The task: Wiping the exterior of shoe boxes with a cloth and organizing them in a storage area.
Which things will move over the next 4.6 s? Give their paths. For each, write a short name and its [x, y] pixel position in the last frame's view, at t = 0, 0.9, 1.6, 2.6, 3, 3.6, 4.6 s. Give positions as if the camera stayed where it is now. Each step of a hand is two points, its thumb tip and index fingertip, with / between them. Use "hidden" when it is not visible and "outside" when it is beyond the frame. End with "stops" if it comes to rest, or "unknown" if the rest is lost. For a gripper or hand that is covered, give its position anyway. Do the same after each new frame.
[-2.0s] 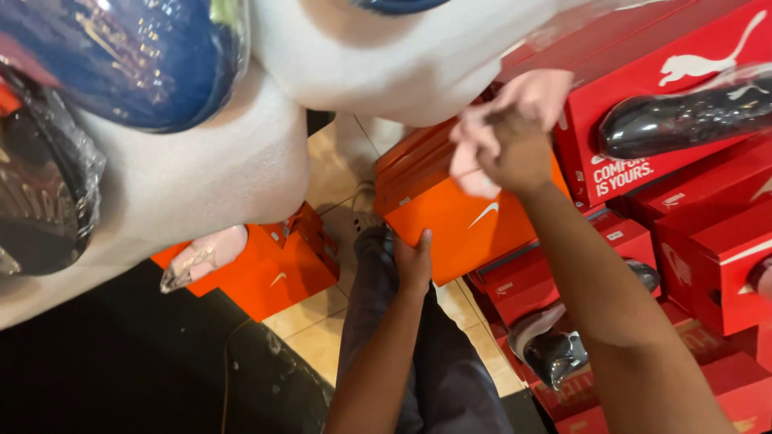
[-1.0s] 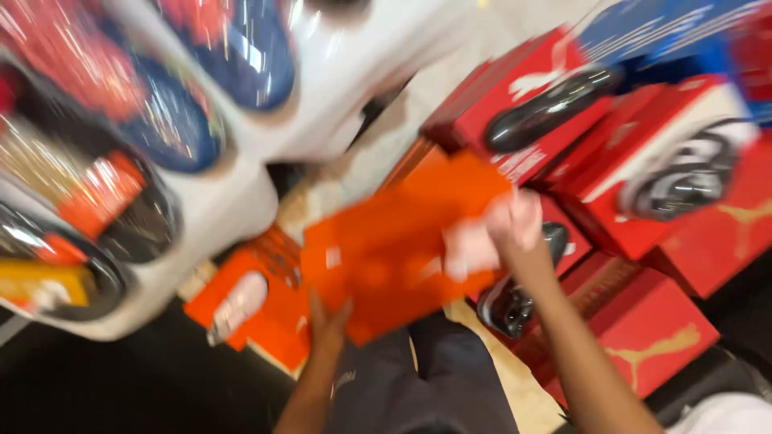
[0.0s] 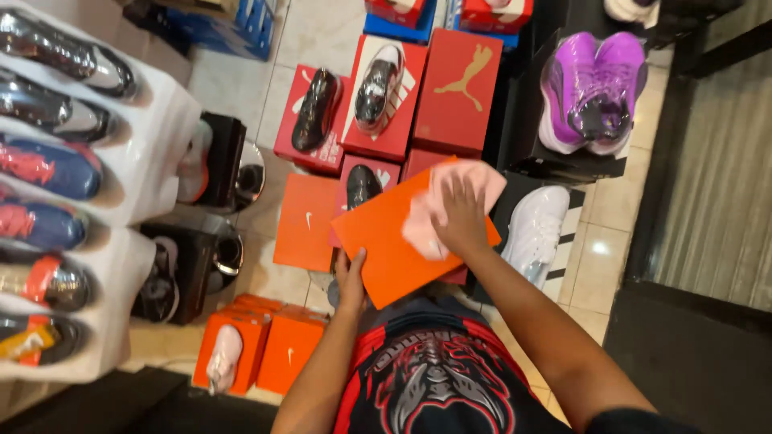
pink cloth: [444, 205] [411, 201] [437, 243] [361, 261] [372, 255] [370, 246] [392, 288]
orange Nike shoe box: [408, 235] [421, 245] [414, 212] [427, 207] [433, 200] [438, 195] [425, 188]
left hand: [367, 240]/[346, 236] [367, 257]/[351, 251] [374, 248]/[352, 244] [356, 277]/[347, 261] [379, 270]/[364, 256] [393, 253]/[371, 249] [390, 271]/[415, 262]
right hand: [432, 216]/[443, 182] [404, 221]/[410, 199] [439, 243]/[441, 240] [395, 279]/[403, 257] [428, 225]/[446, 183] [436, 222]/[452, 177] [513, 238]/[501, 204]

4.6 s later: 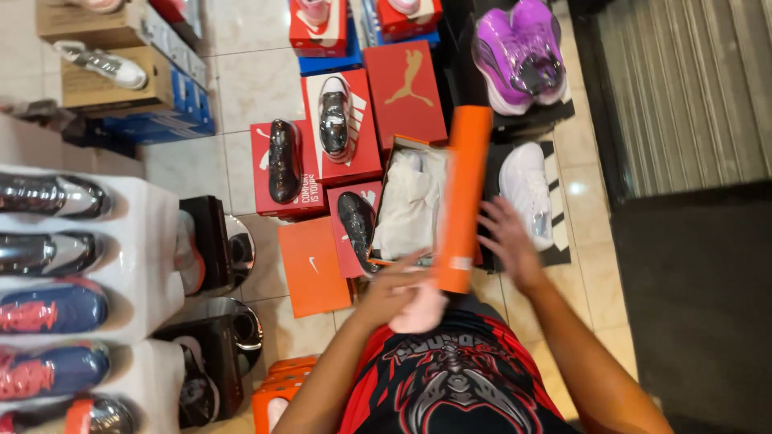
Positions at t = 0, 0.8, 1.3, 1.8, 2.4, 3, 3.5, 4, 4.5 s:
pink cloth: [420, 309] [478, 189] [478, 250] [500, 218] [354, 301] [387, 302] [396, 295] [438, 300] [461, 267]
orange Nike shoe box: [422, 205] [432, 210] [442, 208] [440, 208] [452, 211] [439, 198] [439, 205] [449, 210] [444, 186]
left hand: [413, 293]/[434, 277] [478, 187]/[470, 160] [482, 261]/[489, 244] [509, 234]/[519, 221] [368, 269]/[361, 285] [396, 275]/[387, 277] [392, 257]/[369, 255] [428, 258]/[404, 265] [431, 238]/[426, 238]
right hand: [519, 227]/[499, 198] [538, 237]/[541, 210] [547, 238]/[549, 210] [541, 243]/[544, 219] [507, 226]/[529, 195] [391, 210]/[416, 177] [389, 219]/[417, 192] [476, 144]/[519, 103] [457, 150]/[455, 132]

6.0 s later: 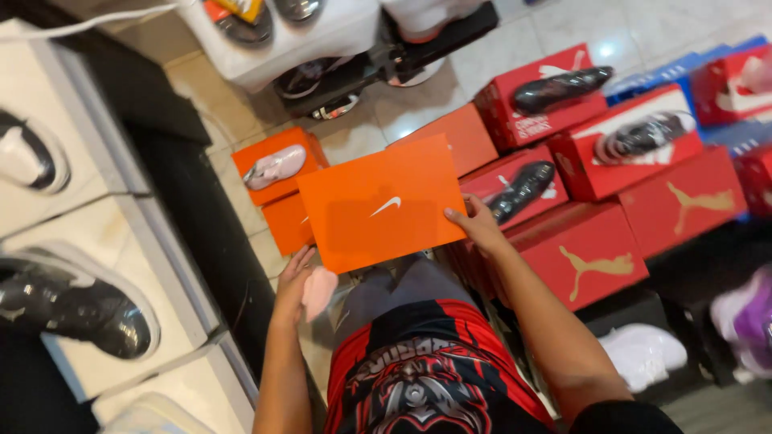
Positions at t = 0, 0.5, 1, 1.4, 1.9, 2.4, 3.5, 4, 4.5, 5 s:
pink cloth: [318, 292] [300, 306] [268, 269] [265, 257] [258, 253] [258, 252] [254, 251] [350, 207] [425, 162] [451, 134]
orange Nike shoe box: [384, 205] [336, 224] [302, 208] [289, 199] [278, 199] [274, 197] [274, 196] [314, 182] stops
orange Nike shoe box: [458, 140] [458, 140] [458, 140] [458, 140] [458, 140] [458, 140] [458, 140] [458, 140] [458, 140] [418, 146]
left hand: [313, 269]/[304, 247] [301, 279]/[301, 269] [270, 250]/[271, 245] [264, 240]/[265, 240] [256, 238]/[256, 239] [254, 237]/[254, 238] [252, 235]/[244, 233] [336, 219]/[336, 212] [386, 172]/[373, 171] [392, 156]/[376, 161]
right hand: [445, 211]/[452, 197] [386, 226]/[399, 205] [336, 218]/[344, 203] [321, 205]/[328, 190] [307, 203]/[312, 192] [301, 196]/[308, 190] [302, 196]/[313, 192] [348, 222]/[352, 205] [413, 167]/[433, 159] [452, 137]/[461, 128]

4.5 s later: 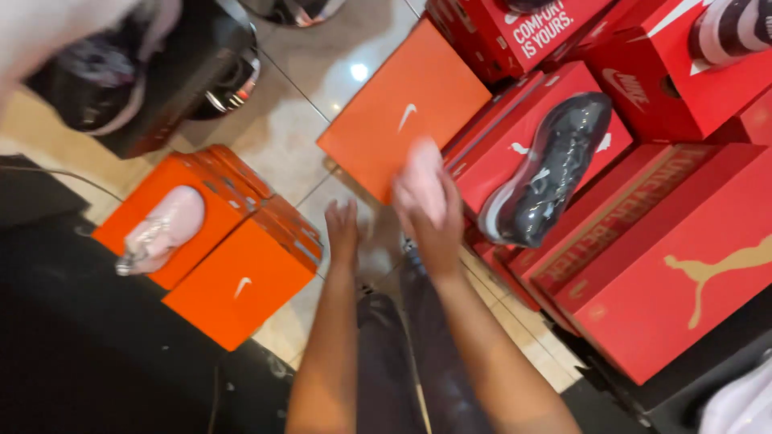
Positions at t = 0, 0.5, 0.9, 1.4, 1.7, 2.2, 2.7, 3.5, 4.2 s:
pink cloth: [423, 181] [446, 80] [442, 81] [670, 97] outside outside outside outside outside
orange Nike shoe box: [404, 115] [395, 143] [389, 140] [397, 179] [560, 300] [566, 325] [652, 309] [619, 338] [638, 353]
left hand: [355, 201]/[335, 199] [358, 159]/[336, 173] [347, 154]/[331, 162] [276, 225]/[291, 206] outside/[471, 331] outside/[555, 320] outside/[771, 338] [672, 365]/[613, 244] [708, 402]/[680, 237]
right hand: [403, 202]/[438, 166] [449, 86]/[459, 61] [440, 100]/[441, 80] [724, 138]/[683, 37] outside outside outside outside outside

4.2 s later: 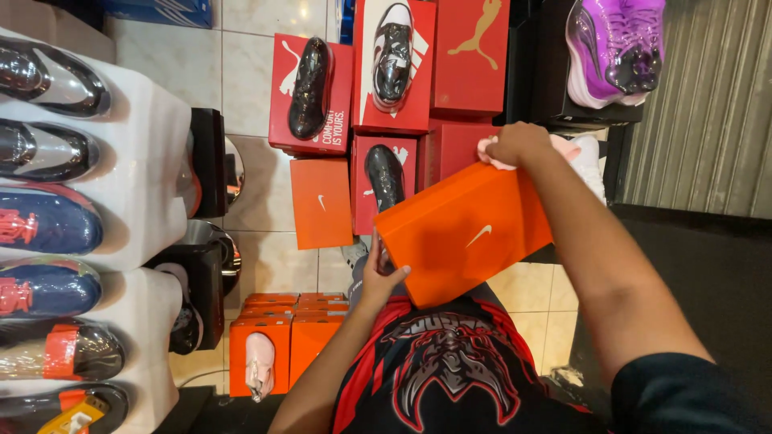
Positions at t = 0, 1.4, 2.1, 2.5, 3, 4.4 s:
pink cloth: [497, 152] [485, 245] [548, 197] [513, 204] [467, 285] [387, 207]
orange Nike shoe box: [470, 234] [449, 233] [440, 224] [466, 177] [469, 170] [491, 185]
left hand: [411, 268]/[373, 229] [383, 253]/[367, 245] [375, 247]/[366, 238] [413, 215]/[375, 212] [418, 202]/[381, 202] [392, 203]/[373, 189]
right hand: [487, 149]/[502, 147] [483, 270]/[468, 247] [551, 198]/[550, 186] [507, 209]/[516, 199] [475, 275]/[466, 269] [500, 185]/[506, 150]

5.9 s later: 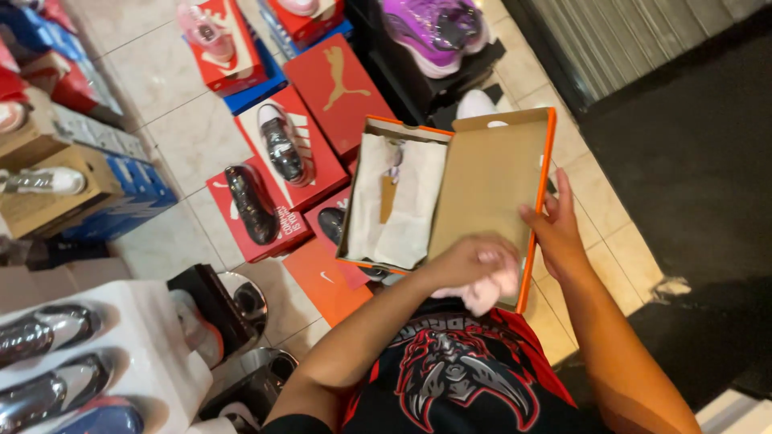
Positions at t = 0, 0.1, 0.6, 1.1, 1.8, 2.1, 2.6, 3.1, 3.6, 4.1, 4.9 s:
pink cloth: [485, 285] [483, 238] [491, 155] [480, 227] [494, 254] [504, 164] [359, 275] [412, 280] [414, 272] [431, 276] outside
orange Nike shoe box: [444, 203] [445, 210] [449, 196] [452, 197] [452, 199] [450, 202] [467, 194] [429, 167] [425, 187] [436, 189] [430, 354]
left hand: [503, 267]/[510, 267] [480, 218]/[487, 212] [502, 164]/[485, 134] [480, 246]/[486, 221] [490, 275]/[500, 256] [516, 170]/[515, 149] [343, 243]/[356, 250] [410, 245]/[366, 226] [381, 229]/[358, 239] [407, 227]/[390, 243] outside/[436, 426]
right hand: [526, 210]/[565, 176] [532, 214]/[556, 181] [555, 203]/[561, 182] [565, 200]/[561, 181] [566, 206]/[564, 190] [561, 213]/[565, 194] [555, 198]/[574, 171] [412, 170]/[442, 131] [438, 156]/[444, 124] [461, 139]/[471, 129] [432, 289]/[404, 275]

